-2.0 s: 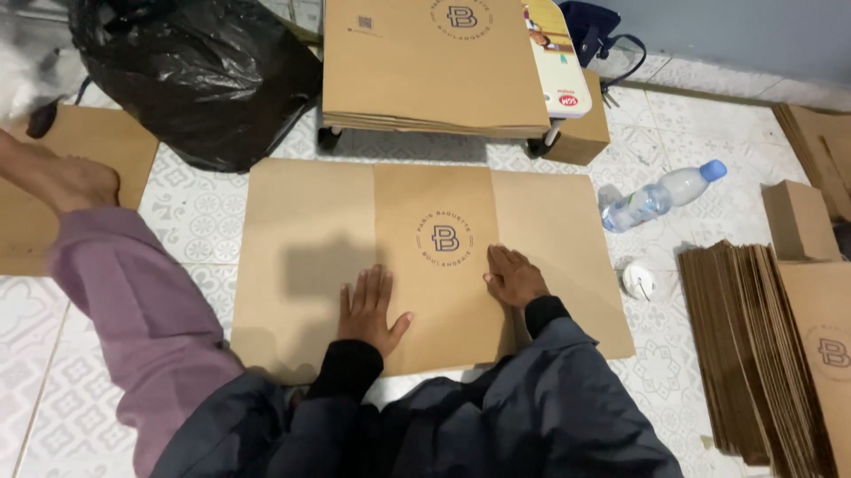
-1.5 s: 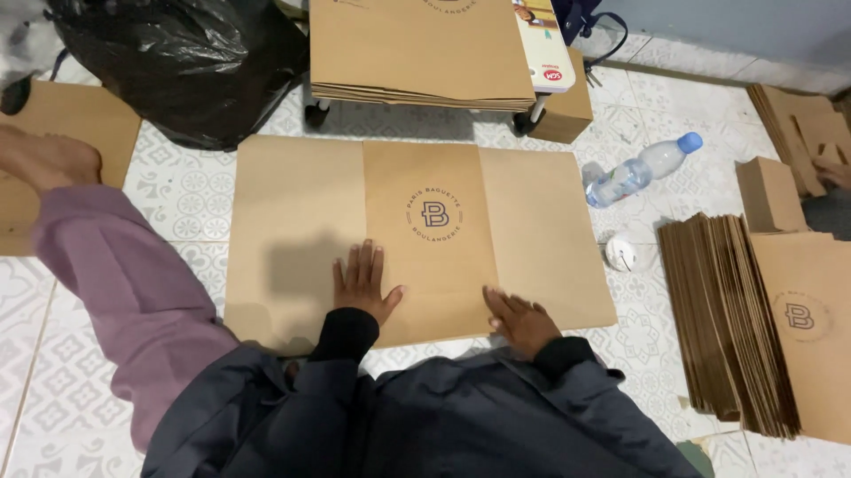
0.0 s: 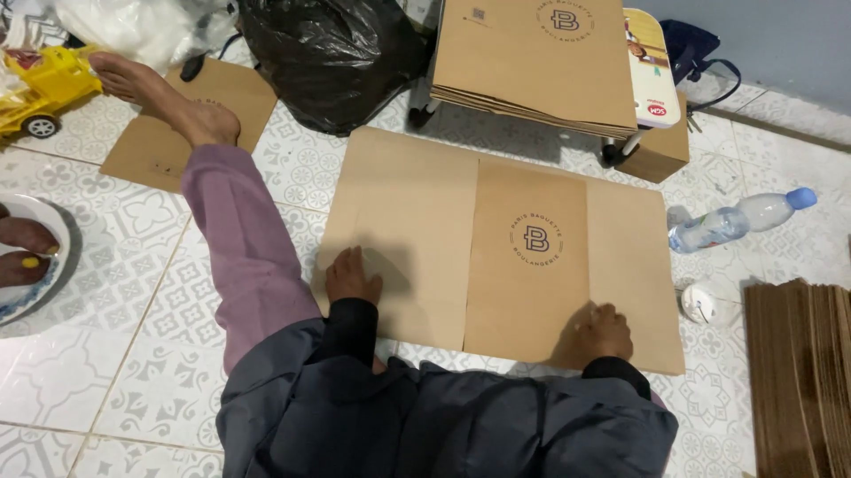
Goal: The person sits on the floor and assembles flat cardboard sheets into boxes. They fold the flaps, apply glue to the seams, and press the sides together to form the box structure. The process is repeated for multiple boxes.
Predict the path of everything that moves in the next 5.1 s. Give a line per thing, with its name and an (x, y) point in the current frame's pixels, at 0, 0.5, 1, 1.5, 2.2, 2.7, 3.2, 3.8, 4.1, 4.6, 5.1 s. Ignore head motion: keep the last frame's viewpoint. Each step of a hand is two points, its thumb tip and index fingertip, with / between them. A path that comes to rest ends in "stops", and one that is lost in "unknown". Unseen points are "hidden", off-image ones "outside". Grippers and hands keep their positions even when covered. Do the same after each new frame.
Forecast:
brown paper bag sheet with logo: (489, 259) (503, 252) (513, 244) (521, 243) stops
left hand: (378, 278)/(357, 248) (383, 267)/(368, 232) (408, 194)/(406, 201) (446, 185)/(439, 184) (407, 177)/(404, 186) (408, 194)/(405, 204) (447, 168)/(440, 161) (474, 203)/(459, 177) (472, 196)/(460, 167) (474, 187)/(462, 161) (476, 189)/(464, 163)
right hand: (585, 325)/(601, 314) (474, 299)/(475, 272) (456, 259)/(447, 234) (456, 255)/(443, 226) (457, 249)/(459, 240) (458, 251)/(456, 238) (454, 257)/(449, 241) (496, 234)/(500, 215) (488, 242)/(492, 220) stops

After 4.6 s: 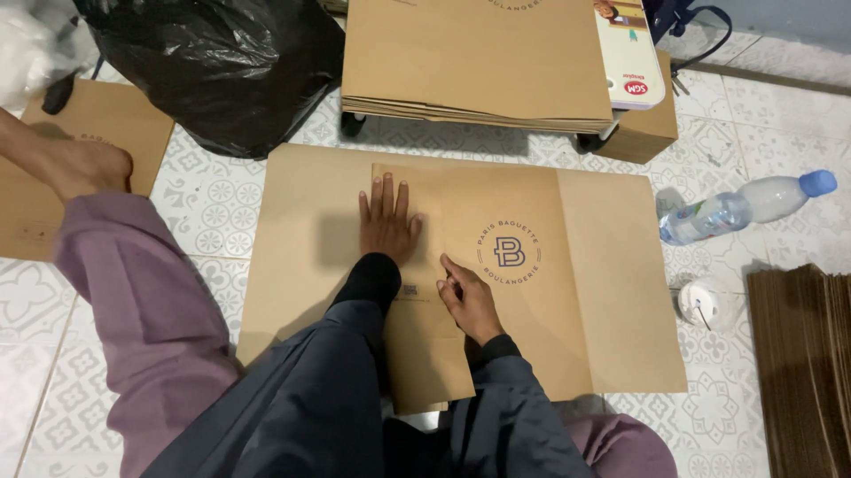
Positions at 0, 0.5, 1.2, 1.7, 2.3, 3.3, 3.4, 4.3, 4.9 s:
left hand: (419, 216)/(403, 184) (423, 217)/(405, 185) (422, 211)/(405, 181) (419, 264)/(399, 229) (431, 319)/(404, 280) (435, 334)/(408, 294) (438, 344)/(411, 306) (440, 329)/(416, 290) (439, 336)/(413, 296)
right hand: (440, 288)/(443, 257) (436, 289)/(444, 256) (440, 310)/(438, 279) (444, 330)/(441, 280) (446, 344)/(445, 285) (451, 340)/(444, 285) (451, 340)/(444, 285) (458, 314)/(461, 266) (460, 341)/(456, 302)

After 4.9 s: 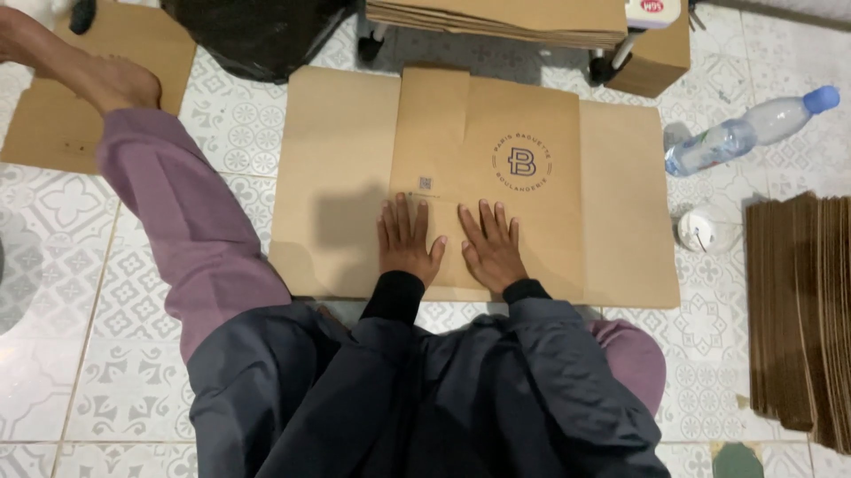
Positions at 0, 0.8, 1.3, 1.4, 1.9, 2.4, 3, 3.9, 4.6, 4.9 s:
brown paper bag sheet with logo: (488, 183) (486, 182) (487, 184) (488, 185) (489, 187) (494, 192) (482, 198) (462, 187) (460, 181) (461, 180)
thin glue brush: (699, 238) (699, 238) (699, 238) (699, 238) (695, 244) (707, 236) (734, 224) (487, 119) (476, 157) (480, 123)
left hand: (445, 237)/(422, 202) (427, 254)/(414, 219) (426, 300)/(410, 273) (419, 279)/(404, 248) (465, 232)/(435, 178) (415, 219)/(396, 186) (457, 244)/(428, 178) (418, 209)/(402, 169) (414, 205)/(398, 170) (412, 204)/(399, 168)
right hand: (465, 242)/(462, 208) (450, 249)/(457, 211) (449, 252)/(456, 212) (485, 229)/(483, 203) (688, 246)/(706, 243) (720, 246)/(719, 244) (742, 237)/(739, 241) (509, 119)/(503, 119) (495, 156)/(493, 157) (500, 124)/(497, 125)

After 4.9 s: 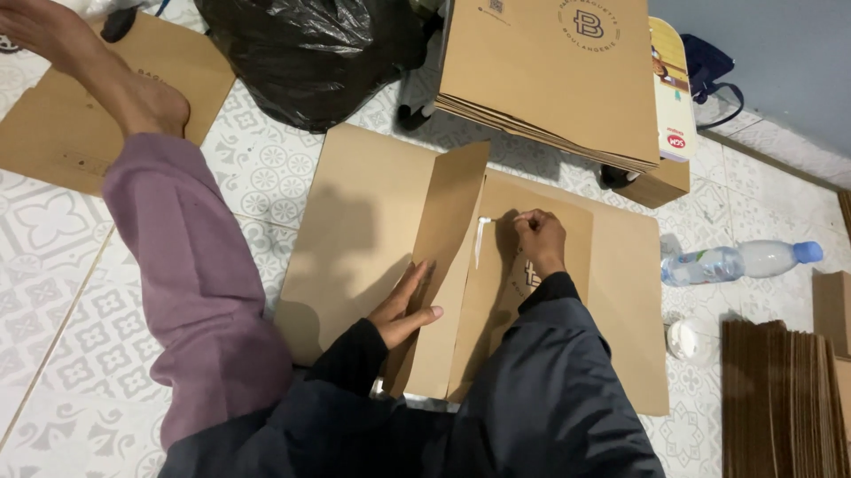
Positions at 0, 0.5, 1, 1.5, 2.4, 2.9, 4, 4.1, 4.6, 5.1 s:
thin glue brush: (503, 219) (506, 187) (505, 196) (494, 255) (482, 343) (487, 280) (477, 371) (478, 357) (475, 415) (475, 387)
right hand: (522, 223)/(518, 223) (527, 194)/(522, 194) (523, 203)/(521, 201) (513, 250)/(511, 248) (507, 331)/(500, 333) (506, 283)/(503, 275) (501, 373)/(498, 363) (501, 359)/(499, 349) (493, 426)/(492, 421) (499, 389)/(498, 381)

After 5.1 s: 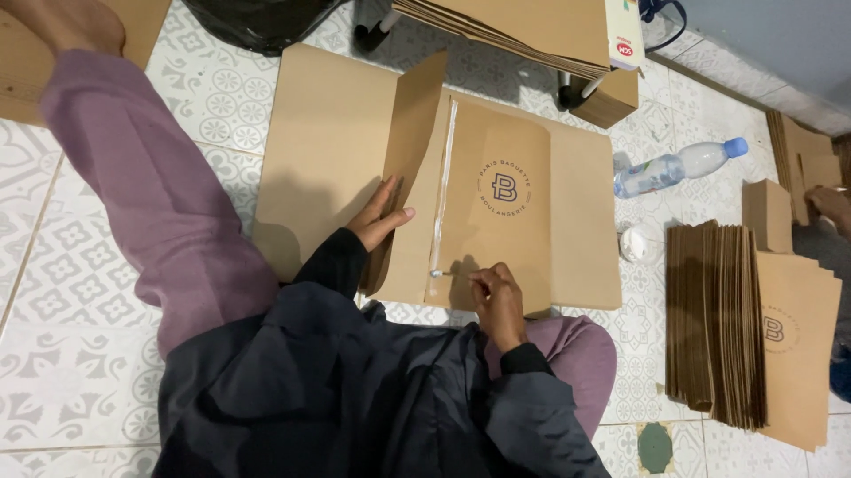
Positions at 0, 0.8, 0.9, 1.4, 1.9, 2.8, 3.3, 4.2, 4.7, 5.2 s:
thin glue brush: (452, 274) (453, 278) (454, 271) (451, 305) (453, 302) (459, 199) (475, 164) (636, 261) stops
left hand: (416, 207)/(395, 174) (416, 206)/(395, 174) (416, 208)/(396, 174) (417, 208)/(396, 175) (420, 209)/(398, 175) (423, 202)/(399, 173) (422, 199)/(400, 169) (415, 233)/(405, 200) (407, 236)/(405, 203) (411, 168)/(406, 134)
right hand: (474, 285)/(473, 278) (476, 283)/(473, 283) (477, 274)/(473, 274) (473, 305)/(470, 305) (475, 301)/(473, 300) (479, 207)/(476, 205) (494, 175)/(491, 172) (655, 256)/(665, 257) (426, 214)/(426, 183) (408, 200)/(418, 173)

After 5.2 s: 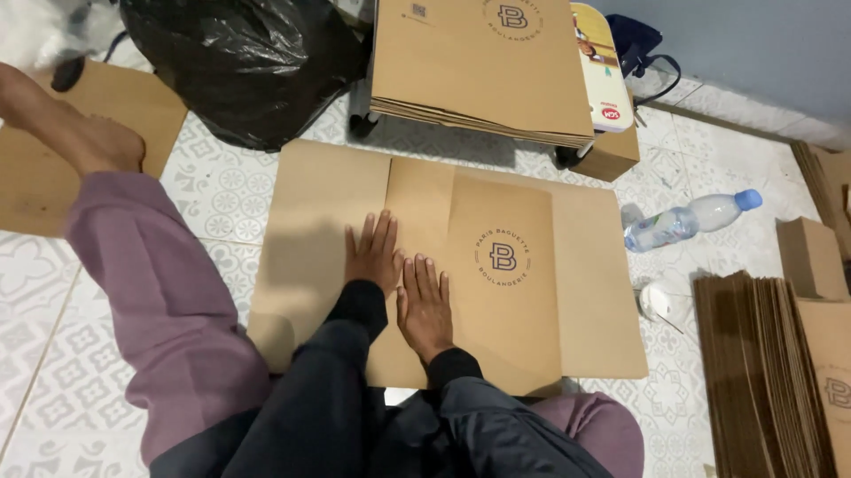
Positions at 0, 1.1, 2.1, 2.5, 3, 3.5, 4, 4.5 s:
left hand: (402, 254)/(394, 221) (403, 230)/(392, 200) (414, 283)/(396, 249) (415, 284)/(396, 251) (415, 283)/(396, 248) (416, 281)/(397, 249) (414, 282)/(398, 248) (434, 245)/(423, 187)
right hand: (398, 290)/(406, 260) (406, 263)/(410, 231) (408, 197)/(427, 177) (392, 210)/(410, 186) (386, 202)/(398, 179) (399, 199)/(417, 178) (435, 202)/(458, 181) (431, 206)/(449, 179)

